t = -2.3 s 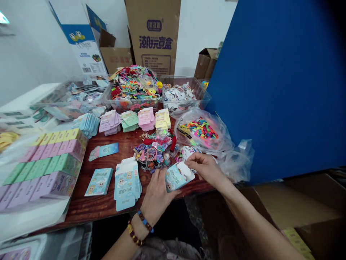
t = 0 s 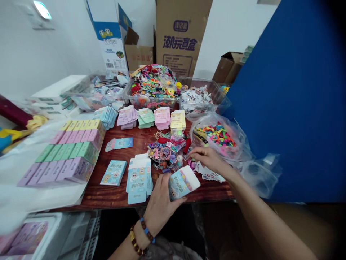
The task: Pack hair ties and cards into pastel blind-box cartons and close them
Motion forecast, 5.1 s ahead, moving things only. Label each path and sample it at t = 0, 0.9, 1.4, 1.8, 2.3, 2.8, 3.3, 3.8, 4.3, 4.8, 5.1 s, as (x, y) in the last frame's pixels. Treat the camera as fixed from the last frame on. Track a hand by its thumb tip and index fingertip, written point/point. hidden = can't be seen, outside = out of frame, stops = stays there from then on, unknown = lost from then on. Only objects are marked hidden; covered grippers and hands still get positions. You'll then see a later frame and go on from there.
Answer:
light blue blind-box carton: (182, 183) (177, 180) (176, 180) (177, 180) (177, 181) (179, 182) (164, 180) (148, 173) (150, 176) (152, 177) (154, 179)
red hair tie: (187, 147) (191, 152) (185, 172) (186, 175) (187, 177) hidden hidden hidden hidden hidden hidden
left hand: (181, 196)/(174, 176) (178, 193)/(170, 174) (178, 191)/(170, 173) (176, 193)/(169, 172) (176, 191)/(170, 172) (179, 192)/(173, 172) (166, 191)/(157, 171) (153, 182)/(141, 167) (154, 186)/(144, 169) (156, 189)/(146, 170) (156, 190)/(147, 171)
right hand: (189, 157)/(186, 160) (198, 145)/(198, 145) (190, 163)/(191, 164) (189, 168)/(190, 169) (189, 171)/(184, 170) (186, 174)/(183, 180) (198, 160)/(197, 163) (189, 169)/(187, 172) (186, 179)/(185, 179) (188, 177)/(186, 178) (184, 177)/(183, 178)

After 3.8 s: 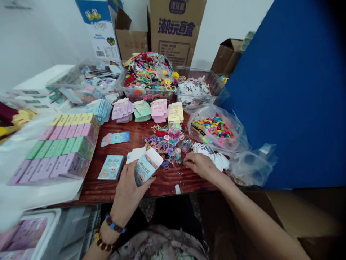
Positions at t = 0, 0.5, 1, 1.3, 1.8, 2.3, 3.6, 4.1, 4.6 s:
light blue blind-box carton: (146, 167) (149, 170) (151, 170) (153, 172) (165, 178) (171, 176) (172, 202) (170, 200) (162, 203)
left hand: (152, 175)/(140, 161) (153, 179)/(143, 163) (155, 181)/(145, 163) (155, 183)/(146, 165) (169, 186)/(161, 169) (173, 186)/(164, 168) (169, 200)/(161, 182) (168, 197)/(163, 175) (159, 198)/(160, 183)
right hand: (187, 162)/(185, 164) (185, 171)/(184, 171) (187, 169)/(185, 170) (183, 170)/(182, 171) (174, 169)/(174, 173) (177, 180)/(182, 161) (176, 182)/(169, 180) (176, 187)/(162, 182) (171, 188)/(166, 187)

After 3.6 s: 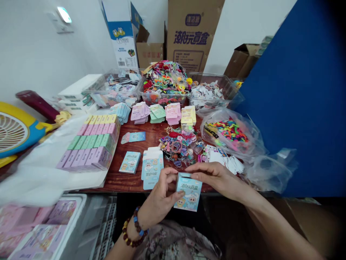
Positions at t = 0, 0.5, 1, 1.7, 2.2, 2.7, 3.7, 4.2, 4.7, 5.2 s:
light blue blind-box carton: (188, 193) (185, 192) (177, 194) (132, 157) (129, 160) stops
light blue blind-box carton: (152, 168) (152, 168) (152, 168) (152, 173) (151, 182) (167, 184) (172, 193) (170, 199) stops
left hand: (184, 192)/(177, 175) (182, 189)/(178, 170) (175, 189)/(175, 177) (135, 162)/(127, 149) (153, 168)/(159, 160) (161, 173)/(157, 159) (169, 186)/(166, 172) (167, 191)/(160, 175) (166, 190)/(162, 173) (166, 188)/(164, 171)
right hand: (191, 175)/(184, 174) (191, 180)/(178, 175) (186, 181)/(181, 180) (153, 171)/(155, 159) (154, 163)/(161, 163) (169, 167)/(177, 170) (178, 165)/(176, 173) (173, 174)/(164, 174) (172, 175)/(162, 176) (173, 178)/(161, 177)

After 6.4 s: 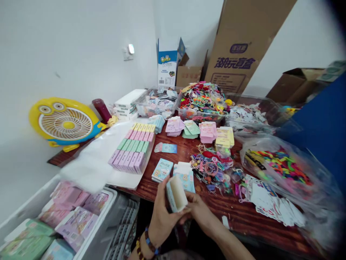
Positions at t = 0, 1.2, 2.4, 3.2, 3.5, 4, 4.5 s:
light blue blind-box carton: (176, 194) (195, 195) (235, 215) (239, 209) (241, 208) (235, 209) (235, 208)
blue rectangular picture card: (169, 148) (219, 194) hidden hidden hidden hidden hidden
white die-cut card: hidden hidden (264, 196) (275, 205) hidden hidden hidden
left hand: (185, 206)/(167, 178) (196, 208)/(191, 180) (232, 230)/(226, 198) (236, 224)/(229, 194) (240, 224)/(234, 194) (230, 220)/(225, 194) (232, 223)/(225, 193)
right hand: (177, 199)/(180, 203) (218, 186)/(214, 187) (267, 197)/(271, 193) (282, 204)/(281, 206) (258, 208)/(256, 214) (285, 169)/(281, 171) unknown

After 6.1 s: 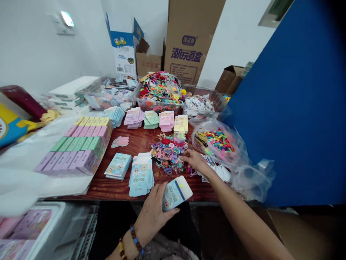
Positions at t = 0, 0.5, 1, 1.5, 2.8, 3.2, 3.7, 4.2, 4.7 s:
light blue blind-box carton: (175, 194) (174, 191) (161, 178) (187, 176) (178, 181) (178, 180) (176, 180) (173, 183) (170, 180)
small charm in clear packet: hidden (187, 159) (186, 167) (189, 161) (189, 170) hidden hidden hidden hidden
left hand: (173, 208)/(169, 183) (172, 205)/(166, 181) (167, 189)/(157, 174) (182, 190)/(183, 171) (178, 194)/(173, 174) (181, 191)/(177, 171) (174, 191)/(169, 173) (174, 193)/(169, 174) (175, 189)/(165, 170)
right hand: (180, 158)/(182, 158) (189, 153)/(191, 155) (186, 159)/(187, 161) (194, 161)/(193, 163) (190, 168)/(190, 165) (185, 176)/(182, 182) (199, 188)/(201, 191) (180, 178)/(178, 186) (179, 184)/(179, 176)

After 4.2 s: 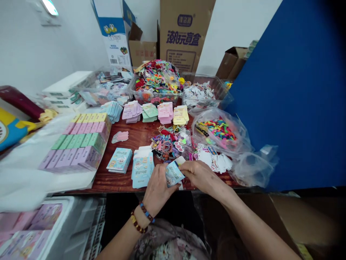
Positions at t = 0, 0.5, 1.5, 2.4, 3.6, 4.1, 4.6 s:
light blue blind-box carton: (174, 173) (171, 171) (164, 198) (157, 198) (114, 157) (111, 158) (111, 158)
light blue blind-box carton: (141, 168) (141, 168) (141, 168) (141, 168) (141, 172) (144, 184) (154, 183)
left hand: (176, 183)/(170, 166) (176, 179)/(165, 162) (163, 192)/(158, 180) (158, 192)/(157, 174) (120, 167)/(106, 154) (151, 174)/(156, 166) (150, 178)/(150, 163)
right hand: (181, 169)/(179, 176) (179, 174)/(180, 167) (170, 175)/(167, 181) (167, 187)/(156, 177) (140, 167)/(144, 159) (146, 167)/(156, 168) (157, 171)/(160, 165)

